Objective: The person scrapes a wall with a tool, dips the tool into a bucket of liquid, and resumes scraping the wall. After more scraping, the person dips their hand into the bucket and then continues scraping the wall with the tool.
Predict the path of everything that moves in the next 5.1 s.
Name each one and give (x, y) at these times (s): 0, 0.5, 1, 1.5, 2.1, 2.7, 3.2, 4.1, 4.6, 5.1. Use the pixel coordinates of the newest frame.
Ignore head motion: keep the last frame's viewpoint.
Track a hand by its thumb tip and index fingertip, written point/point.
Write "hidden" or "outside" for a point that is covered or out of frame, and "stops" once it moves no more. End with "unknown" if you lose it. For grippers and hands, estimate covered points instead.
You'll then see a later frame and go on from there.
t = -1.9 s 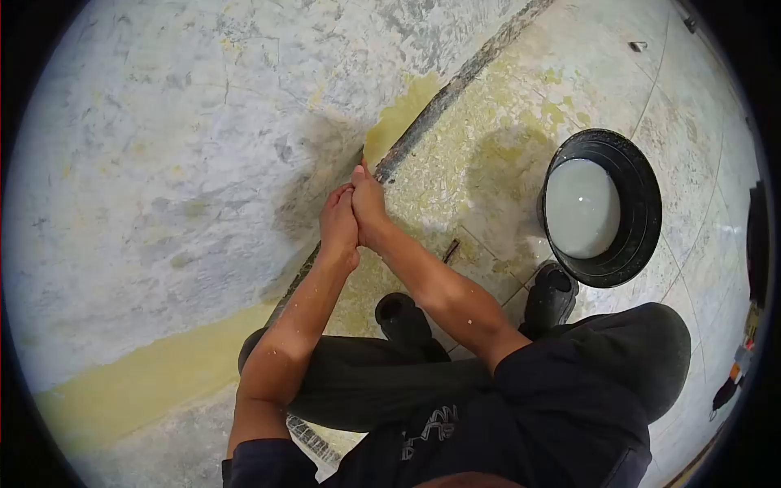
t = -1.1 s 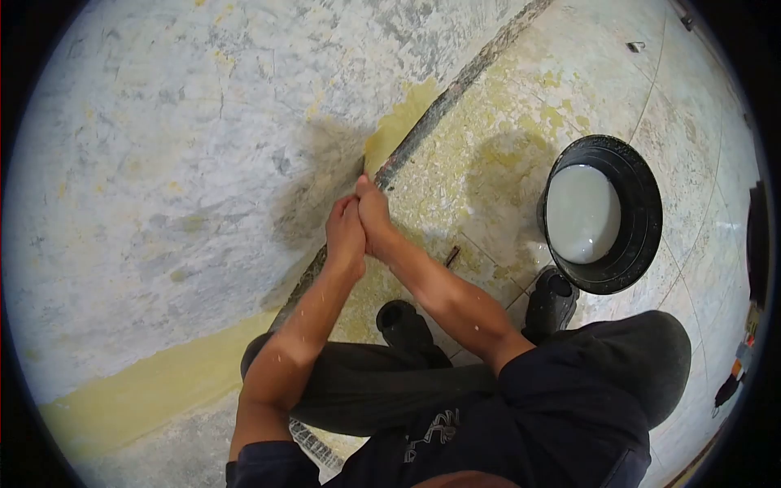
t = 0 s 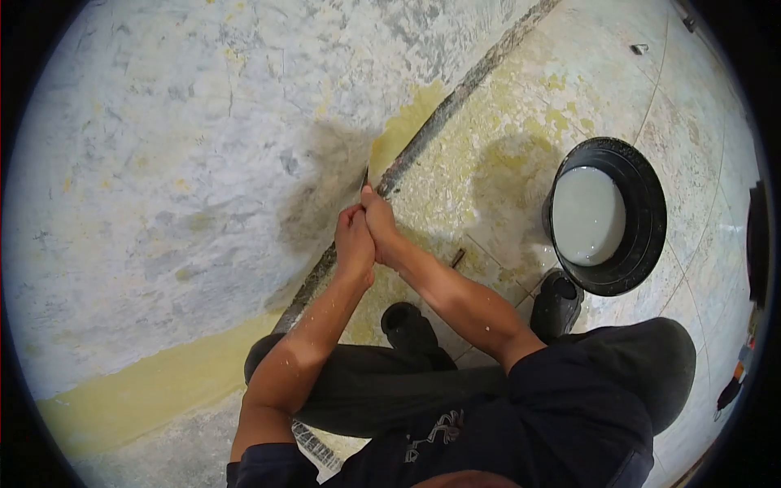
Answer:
right hand: (363, 187)/(359, 179) (366, 189)/(360, 189) (369, 190)/(367, 184) (374, 189)/(372, 186) (374, 188)/(371, 185) (376, 184)/(374, 178) (368, 184)/(357, 184) (370, 189)/(358, 188) (367, 193)/(354, 197) (367, 194)/(355, 205)

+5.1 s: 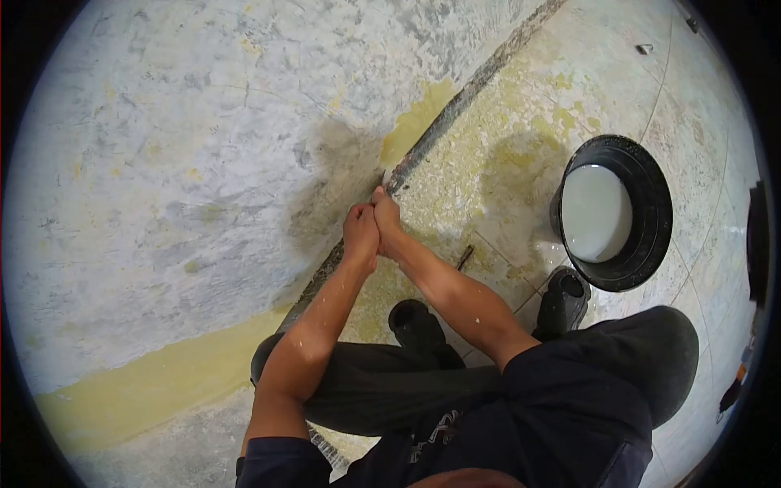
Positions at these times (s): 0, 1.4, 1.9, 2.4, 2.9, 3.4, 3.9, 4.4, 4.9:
metal paint scraper: (379, 182) (376, 184) (369, 187) (365, 187) (376, 184) (369, 191) (365, 194) (369, 193) (373, 189)
left hand: (367, 207)/(377, 211) (367, 207)/(374, 207) (361, 210)/(367, 210) (354, 209)/(359, 210) (365, 206)/(370, 210) (359, 212)/(365, 216) (357, 221)/(361, 224) (358, 215)/(364, 220) (366, 208)/(371, 215)
right hand: (378, 189)/(365, 200) (371, 195)/(358, 198) (370, 194)/(351, 206) (363, 194)/(345, 201) (372, 194)/(357, 199) (362, 200)/(347, 203) (365, 201)/(352, 204) (364, 202)/(352, 204) (373, 199)/(360, 203)

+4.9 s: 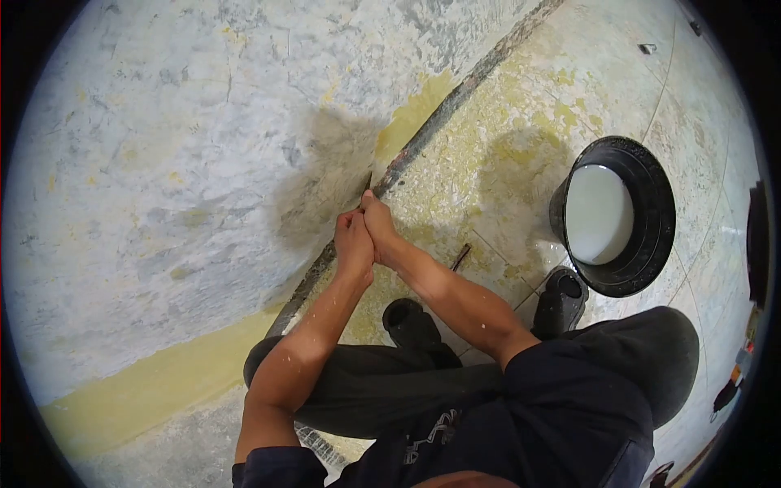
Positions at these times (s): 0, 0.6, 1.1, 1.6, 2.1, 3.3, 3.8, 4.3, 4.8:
metal paint scraper: (367, 185) (383, 170) (393, 166) (379, 168) (381, 168) (373, 174) (390, 163) stops
left hand: (360, 207)/(365, 213) (376, 190)/(381, 194) (385, 187)/(388, 191) (370, 193)/(376, 197) (376, 195)/(381, 200) (362, 207)/(369, 208) (380, 189)/(389, 193) (382, 188)/(391, 190) (384, 183)/(388, 189)
right hand: (367, 196)/(353, 200) (380, 179)/(368, 180) (391, 171)/(374, 178) (375, 176)/(366, 174) (381, 178)/(374, 175) (367, 186)/(370, 180) (389, 171)/(385, 168) (393, 171)/(386, 165) (387, 169)/(382, 165)

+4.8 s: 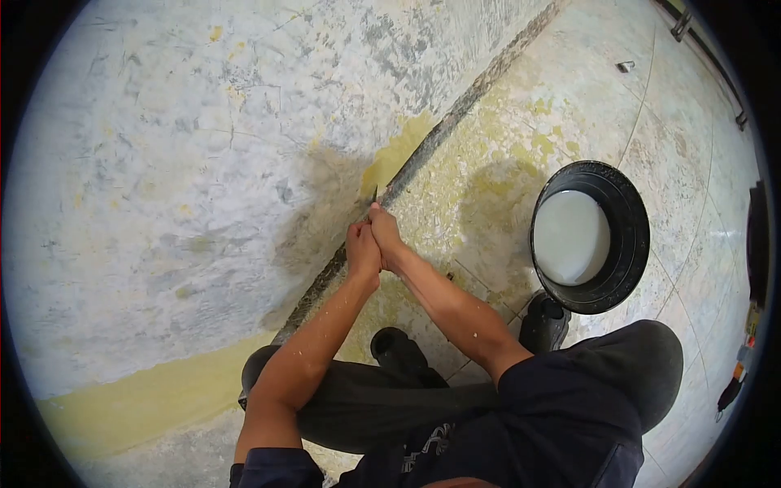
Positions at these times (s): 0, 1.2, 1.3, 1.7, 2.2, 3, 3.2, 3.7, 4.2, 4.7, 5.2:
left hand: (368, 217)/(372, 223) (369, 208)/(374, 212) (373, 208)/(380, 212) (361, 231)/(366, 233) (367, 229)/(373, 233) (364, 230)/(369, 234) (359, 222)/(367, 226) (371, 223)/(378, 225) stops
right hand: (372, 205)/(369, 200) (377, 192)/(366, 194) (383, 191)/(370, 196) (368, 216)/(356, 222) (369, 216)/(360, 219) (369, 210)/(361, 212) (368, 206)/(357, 214) (376, 206)/(363, 216) (375, 205)/(363, 213) (375, 207)/(361, 214) (374, 198)/(360, 210)

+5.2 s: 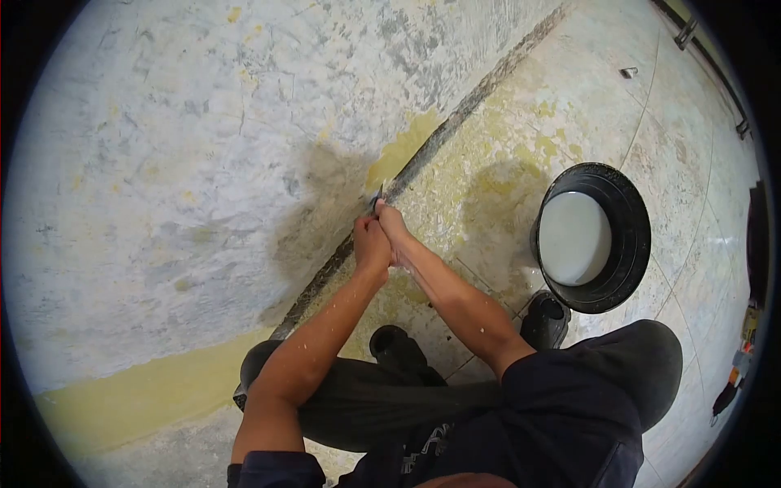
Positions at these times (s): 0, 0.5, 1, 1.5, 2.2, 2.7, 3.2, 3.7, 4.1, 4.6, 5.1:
metal paint scraper: (378, 196) (367, 206) (365, 207) (372, 200) (368, 205) (367, 204) (370, 201) (363, 200) (362, 196) stops
left hand: (373, 216)/(380, 219) (361, 237)/(368, 239) (356, 231)/(363, 235) (368, 226)/(375, 229) (362, 234)/(369, 236) (356, 225)/(362, 229) (363, 227)/(370, 231) (356, 231)/(364, 233) (352, 227)/(363, 228) (352, 230)/(361, 232) (355, 222)/(366, 227)
right hand: (378, 195)/(363, 206) (365, 215)/(360, 212) (366, 212)/(369, 205) (372, 209)/(369, 205) (368, 215)/(365, 209) (365, 212)/(359, 209) (370, 210)/(363, 211) (361, 209)/(357, 208) (361, 204)/(369, 191) (360, 208)/(366, 197) (363, 200)/(368, 188)

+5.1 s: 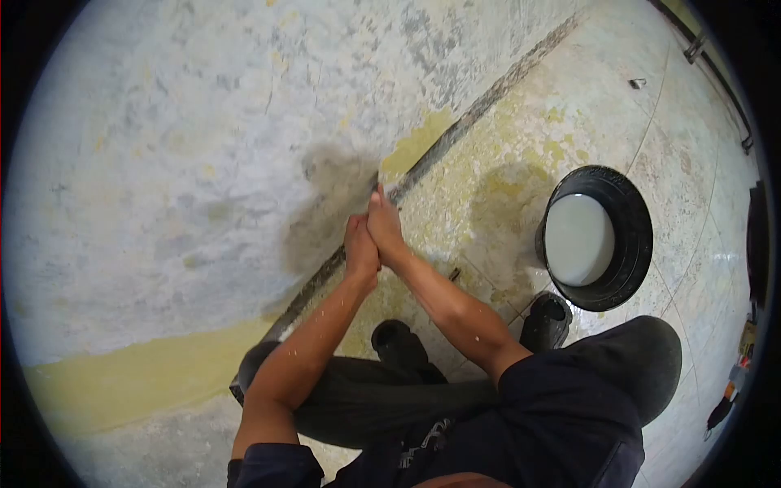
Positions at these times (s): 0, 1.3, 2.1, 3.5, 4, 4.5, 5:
metal paint scraper: (376, 184) (379, 178) (377, 176) (381, 173) (387, 172) (392, 169) (385, 170)
left hand: (368, 211)/(377, 217) (373, 203)/(383, 211) (369, 208)/(377, 214) (369, 206)/(377, 210) (377, 203)/(386, 207) (376, 200)/(385, 205) (379, 194)/(389, 201)

